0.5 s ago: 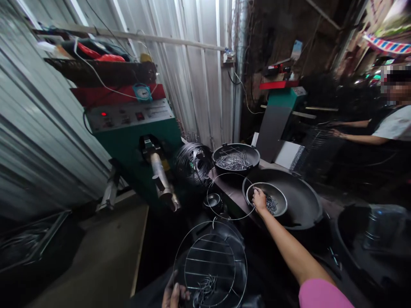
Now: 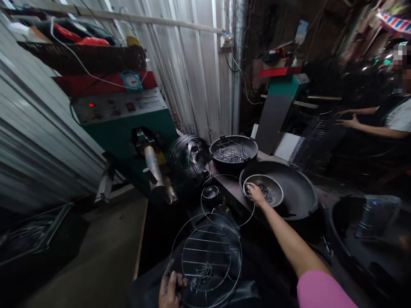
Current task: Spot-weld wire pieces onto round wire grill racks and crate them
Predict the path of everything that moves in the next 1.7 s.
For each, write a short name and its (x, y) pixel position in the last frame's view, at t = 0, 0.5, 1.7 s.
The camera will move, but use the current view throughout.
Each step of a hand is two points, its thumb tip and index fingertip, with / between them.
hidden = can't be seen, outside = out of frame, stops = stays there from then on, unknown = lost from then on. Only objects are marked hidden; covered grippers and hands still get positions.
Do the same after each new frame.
thin wire ring: (228, 201) (226, 189) (212, 243)
round wire grill rack: (206, 259) (208, 258) (207, 250)
left hand: (175, 271)/(175, 261) (175, 269)/(174, 259) (170, 257)/(177, 254)
right hand: (246, 185)/(244, 184) (247, 177)/(246, 177) (209, 206)/(205, 203)

